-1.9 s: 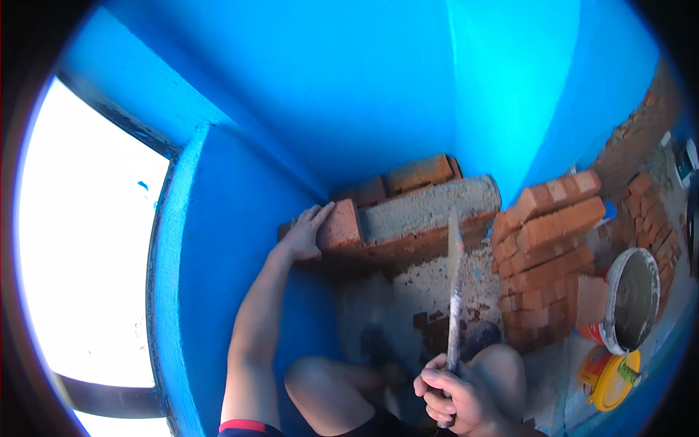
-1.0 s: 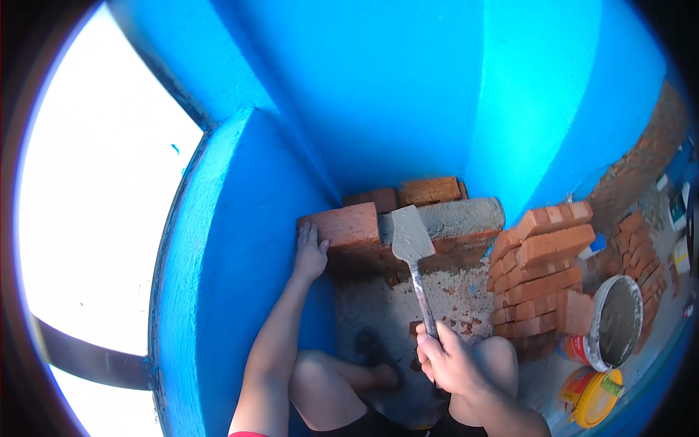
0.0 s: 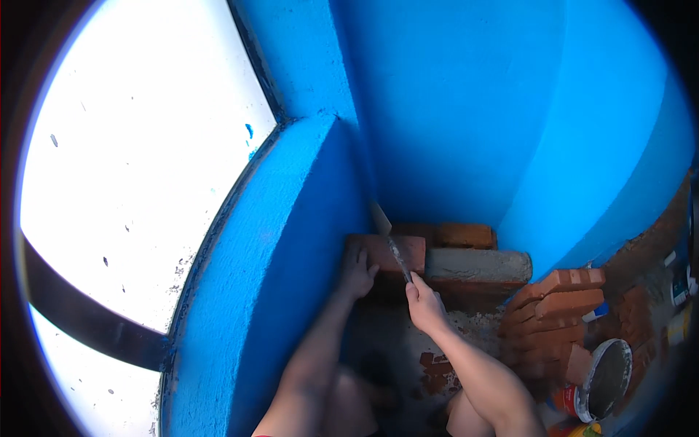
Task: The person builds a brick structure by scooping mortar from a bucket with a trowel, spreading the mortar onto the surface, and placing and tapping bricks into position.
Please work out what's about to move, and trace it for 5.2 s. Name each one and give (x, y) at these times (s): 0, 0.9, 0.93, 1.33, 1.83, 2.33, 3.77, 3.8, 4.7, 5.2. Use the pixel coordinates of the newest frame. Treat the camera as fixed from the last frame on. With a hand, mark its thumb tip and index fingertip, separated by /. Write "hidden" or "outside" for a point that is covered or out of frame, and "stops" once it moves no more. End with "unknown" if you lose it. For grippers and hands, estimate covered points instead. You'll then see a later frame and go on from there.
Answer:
long flat metal brick trowel: (389, 236) (460, 237) (462, 238) (499, 266) (549, 252) (541, 250) (561, 274) (563, 270) (543, 275) (509, 250)
full red brick: (570, 304) (570, 304) (570, 304) (570, 304) (575, 318) (528, 304) (495, 256) (488, 248) (469, 257) (461, 256)
left hand: (372, 267)/(361, 250) (483, 319)/(500, 297) (500, 332)/(518, 312) (578, 378)/(597, 349) (557, 325)/(567, 302) (501, 308)/(509, 303) (457, 293)/(481, 227) (457, 283)/(479, 220) (444, 282)/(467, 242) (435, 274)/(438, 236)
right hand: (410, 286)/(412, 275) (449, 334)/(449, 347) (455, 337)/(454, 347) (502, 357)/(501, 358) (534, 346)/(530, 350) (523, 350)/(523, 345) (552, 309)/(521, 330) (557, 309)/(527, 331) (541, 315)/(515, 337) (501, 308)/(514, 291)

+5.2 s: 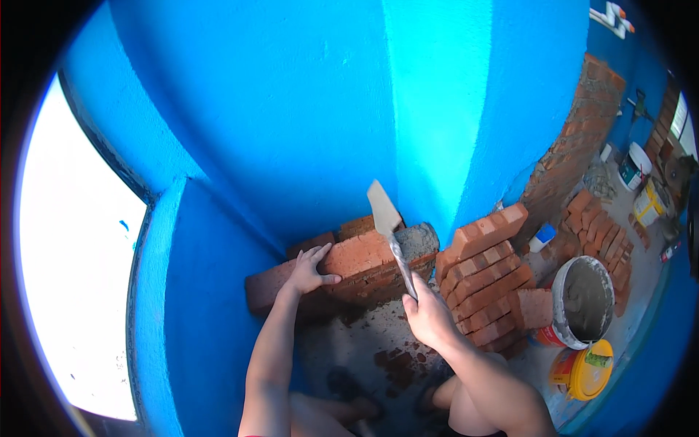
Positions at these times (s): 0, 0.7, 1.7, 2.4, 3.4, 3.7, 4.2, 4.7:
long flat metal brick trowel: (390, 233) (366, 253) (367, 243) (349, 269) (477, 196) (569, 177) (572, 181) (552, 179)
broken half brick: (532, 308) (532, 308) (539, 301) (469, 306) (399, 328) (420, 237) stops
left hand: (338, 282)/(328, 244) (335, 282)/(327, 245) (530, 325)/(544, 276) (461, 327)/(456, 287) (382, 324)/(400, 308) (420, 265)/(410, 208) (418, 260)/(413, 209) (423, 267)/(414, 213)
right hand: (406, 295)/(415, 271) (392, 294)/(394, 275) (425, 322)/(432, 289) (409, 333)/(402, 302) (499, 305)/(498, 278) (546, 273)/(538, 251) (550, 267)/(543, 247) (540, 273)/(530, 256)

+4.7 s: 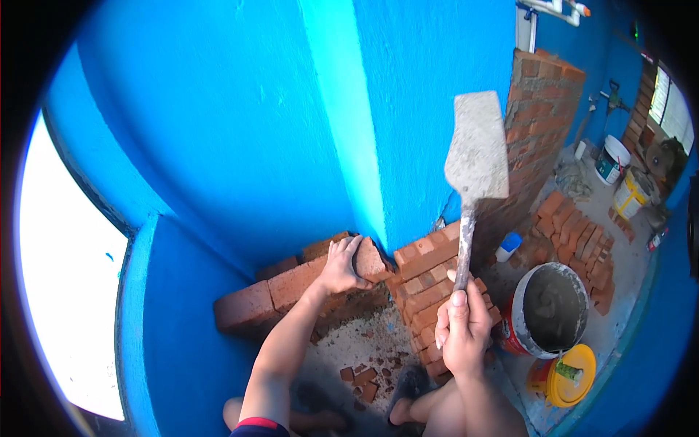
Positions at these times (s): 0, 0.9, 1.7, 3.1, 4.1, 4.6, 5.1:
long flat metal brick trowel: (470, 199) (353, 379) (392, 340) (426, 323) (369, 253) (375, 248) (371, 265)
broken half brick: (369, 260) (328, 384) (306, 359) (366, 257) (362, 259) stops
left hand: (368, 289)/(357, 238) (337, 385)/(338, 383) (300, 380)/(322, 334) (365, 279)/(357, 235) unknown
right hand: (455, 297)/(449, 279) (383, 433)/(395, 432) (413, 398)/(411, 415) (430, 381)/(422, 393) (395, 306)/(394, 288) (398, 302)/(398, 286) (394, 306)/(393, 290)

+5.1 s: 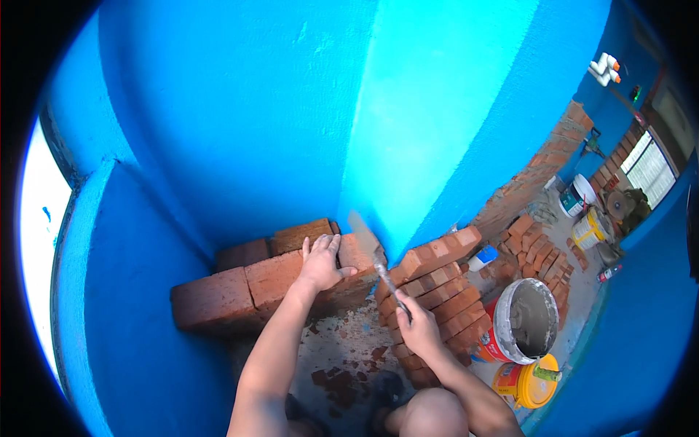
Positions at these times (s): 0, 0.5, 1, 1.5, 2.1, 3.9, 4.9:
long flat metal brick trowel: (377, 261) (407, 301) (382, 325) (352, 327) (408, 294) (212, 315) (256, 350)
green-handled mortar trowel: (538, 370) (538, 370) (538, 370) (538, 370) (538, 370) (528, 323) (396, 330)
left hand: (357, 273)/(337, 235) (354, 273)/(335, 236) (332, 327)/(319, 287) (340, 417)/(323, 384) (333, 390)/(316, 364) (243, 325)/(264, 335) (297, 375)/(307, 395)
right hand: (401, 310)/(401, 292) (413, 356)/(405, 359) (387, 355)/(380, 371) (381, 360)/(379, 379) (412, 337)/(411, 354) (526, 337)/(527, 340) (435, 329)/(435, 331)

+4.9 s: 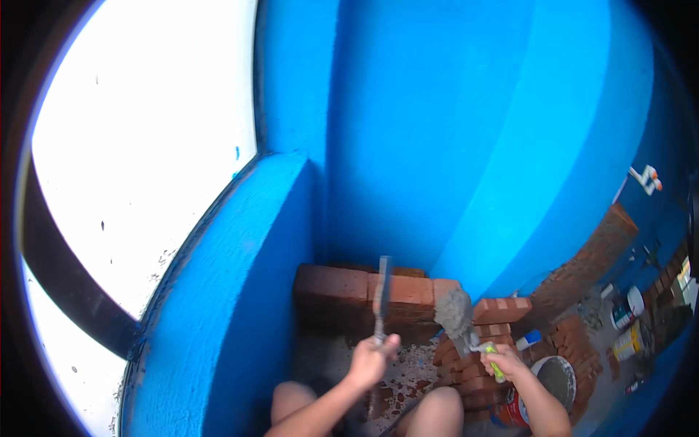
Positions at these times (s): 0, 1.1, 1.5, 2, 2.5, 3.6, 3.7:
long flat metal brick trowel: (380, 311) (324, 294) (330, 268) (359, 284) (344, 299) (344, 286) (341, 285)
green-handled mortar trowel: (464, 336) (577, 361) (546, 410) (544, 395) (555, 397) (417, 272) (423, 274)
left hand: (399, 336)/(395, 355) (356, 314)/(355, 330) (340, 293)/(335, 311) (371, 298)/(368, 312) (365, 320)/(362, 326) (357, 310)/(353, 327) (354, 310)/(351, 327)
right hand: (484, 356)/(483, 358) (563, 395)/(572, 392) (524, 412)/(529, 414) (542, 405)/(542, 412) (557, 406)/(552, 418) (422, 295)/(430, 287) (431, 297)/(439, 289)

